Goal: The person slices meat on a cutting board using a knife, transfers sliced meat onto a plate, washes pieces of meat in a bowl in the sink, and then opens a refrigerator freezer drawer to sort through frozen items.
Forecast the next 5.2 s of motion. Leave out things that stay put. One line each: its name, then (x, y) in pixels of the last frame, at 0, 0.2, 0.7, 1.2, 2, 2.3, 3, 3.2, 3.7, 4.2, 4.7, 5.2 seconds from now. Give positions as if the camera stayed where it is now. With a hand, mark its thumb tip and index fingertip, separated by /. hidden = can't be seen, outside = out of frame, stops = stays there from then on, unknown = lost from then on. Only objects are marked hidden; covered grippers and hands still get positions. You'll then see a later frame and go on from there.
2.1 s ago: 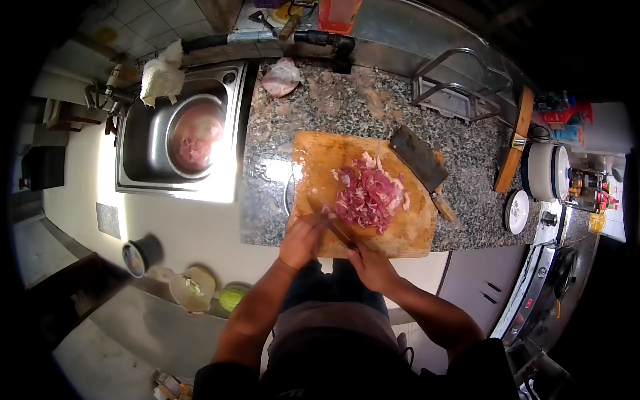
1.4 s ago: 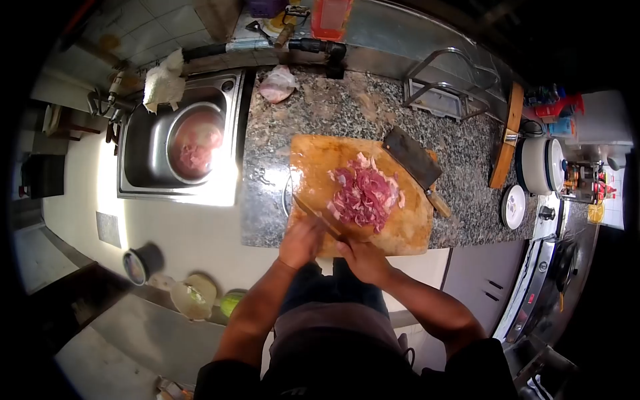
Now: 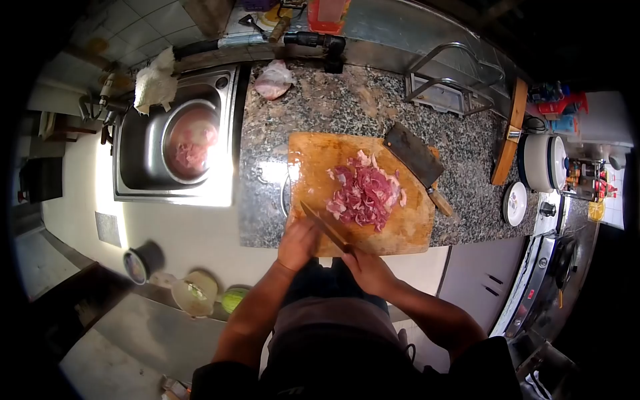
black-handled kitchen knife: (331, 232) (332, 237) (304, 201) (323, 227) (331, 220) (323, 231) (294, 198) (319, 210) (332, 242) (317, 216) (283, 190) (322, 237)
left hand: (314, 235)/(318, 225) (312, 236)/(317, 226) (312, 235)/(317, 227) (314, 236)/(319, 226) (312, 239)/(321, 227) (307, 246)/(315, 232) (309, 242)/(317, 232) (311, 244)/(315, 234) (308, 242)/(313, 232) (308, 247)/(313, 234) (306, 245)/(311, 233) (263, 243)/(264, 236)
right hand: (344, 253)/(345, 251) (345, 256)/(346, 252) (316, 223)/(320, 220) (339, 248)/(342, 244) (346, 246)/(346, 247) (339, 252)/(340, 249) (313, 221)/(318, 211) (335, 231)/(334, 221) (339, 262)/(344, 260) (334, 243)/(334, 233) (299, 209)/(303, 204) (334, 253)/(335, 247)

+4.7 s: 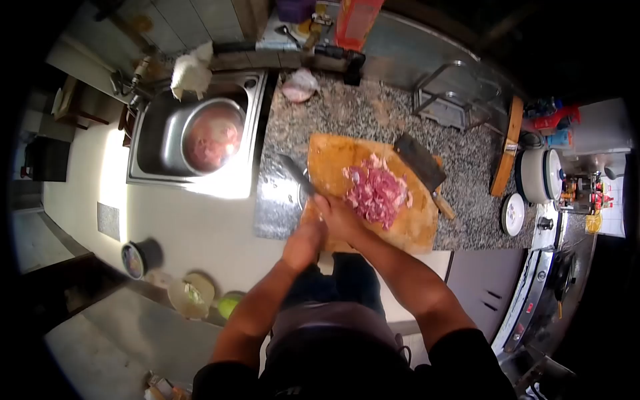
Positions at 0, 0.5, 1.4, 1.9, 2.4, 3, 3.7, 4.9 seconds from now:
black-handled kitchen knife: (303, 181) (335, 228) (430, 233) (422, 217) (417, 210) (422, 213) (417, 206) (382, 220)
large chunk of raw meat: (207, 152) (207, 152) (207, 152) (207, 152) (207, 152) (206, 145) (195, 136) (345, 205)
left hand: (318, 237)/(324, 226) (278, 230)/(280, 222) (362, 197)/(385, 166) (371, 220)/(376, 171) (351, 214)/(339, 191) (204, 150)/(201, 140) (193, 139)/(190, 127) (339, 238)/(340, 218)
right hand: (317, 198)/(319, 197) (346, 242)/(346, 240) (431, 251)/(414, 260) (421, 250)/(429, 237) (418, 239)/(433, 222) (437, 234)/(445, 229) (440, 238)/(446, 233) (388, 255)/(392, 235)

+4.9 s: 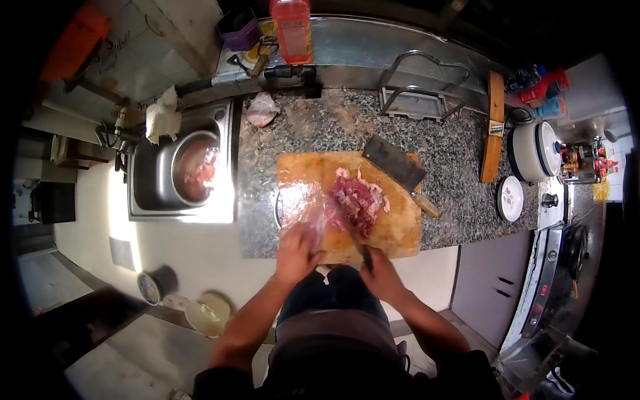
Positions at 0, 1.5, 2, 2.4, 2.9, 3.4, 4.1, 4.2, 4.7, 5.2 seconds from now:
black-handled kitchen knife: (353, 231) (317, 223) (308, 220) (318, 224) (293, 205) (324, 242) (316, 238) (324, 243) (317, 225) (293, 221)
large chunk of raw meat: (317, 220) (311, 230) (309, 230) (311, 227) (304, 231) (307, 235) (306, 235) (305, 236) (306, 235) (301, 237)
right hand: (363, 266)/(364, 245) (335, 246)/(339, 234) (329, 244)/(330, 230) (333, 246)/(337, 237) (313, 230)/(316, 216) (340, 265)/(342, 249) (334, 258)/(339, 248) (341, 267)/(345, 256) (328, 244)/(331, 227) (311, 243)/(310, 223)

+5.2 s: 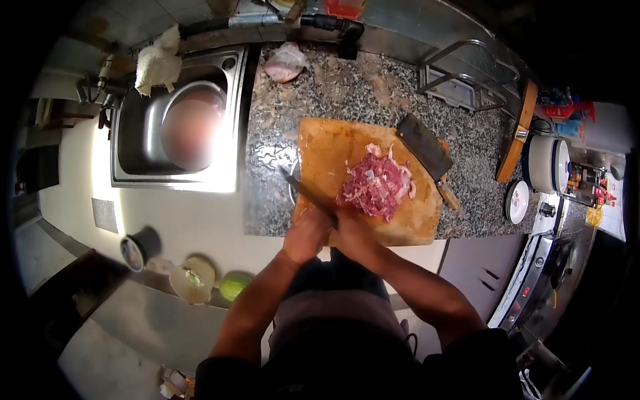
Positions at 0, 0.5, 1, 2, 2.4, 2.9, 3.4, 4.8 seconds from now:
black-handled kitchen knife: (313, 199) (336, 225) (339, 229) (337, 230) (334, 179) (359, 213) (338, 224) (341, 199)
right hand: (332, 226)/(332, 203) (355, 252)/(359, 238) (358, 262)/(363, 245) (356, 266)/(363, 249) (346, 218)/(350, 206) (366, 242)/(371, 232) (360, 252)/(367, 240) (358, 224)/(358, 207)

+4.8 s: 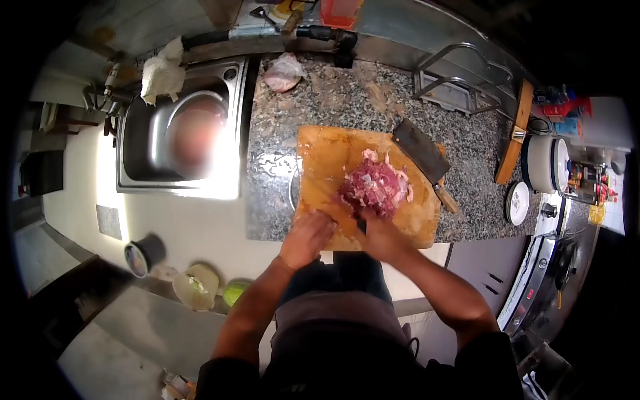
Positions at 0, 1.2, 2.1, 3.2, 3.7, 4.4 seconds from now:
black-handled kitchen knife: (339, 203) (340, 185) (391, 211) (338, 241) (311, 199) (303, 176)
left hand: (326, 238)/(332, 225) (322, 240)/(329, 231) (330, 183)/(329, 172) (318, 240)/(322, 233) stops
right hand: (355, 228)/(355, 211) (358, 219)/(362, 206) (392, 248)/(398, 242) (355, 270)/(360, 255) (331, 227)/(335, 212) (317, 204)/(322, 192)

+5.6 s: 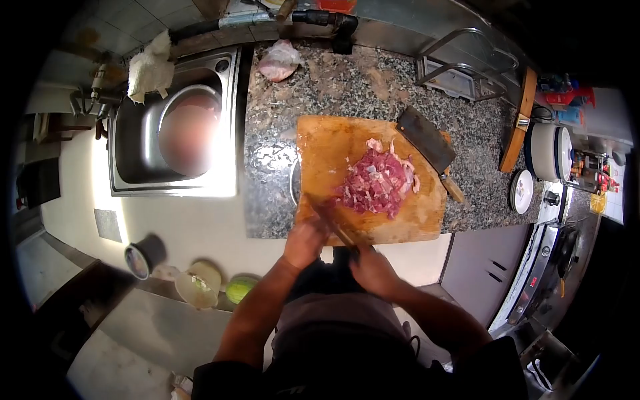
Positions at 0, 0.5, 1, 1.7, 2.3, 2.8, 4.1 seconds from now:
black-handled kitchen knife: (334, 225) (335, 222) (332, 226) (333, 214) (297, 194) (336, 236) (365, 212)
right hand: (350, 259)/(356, 242) (350, 251)/(354, 237) (351, 259)/(359, 244) (350, 240)/(352, 227) (321, 227)/(323, 207) (359, 264)/(364, 247) (372, 240)/(375, 226)

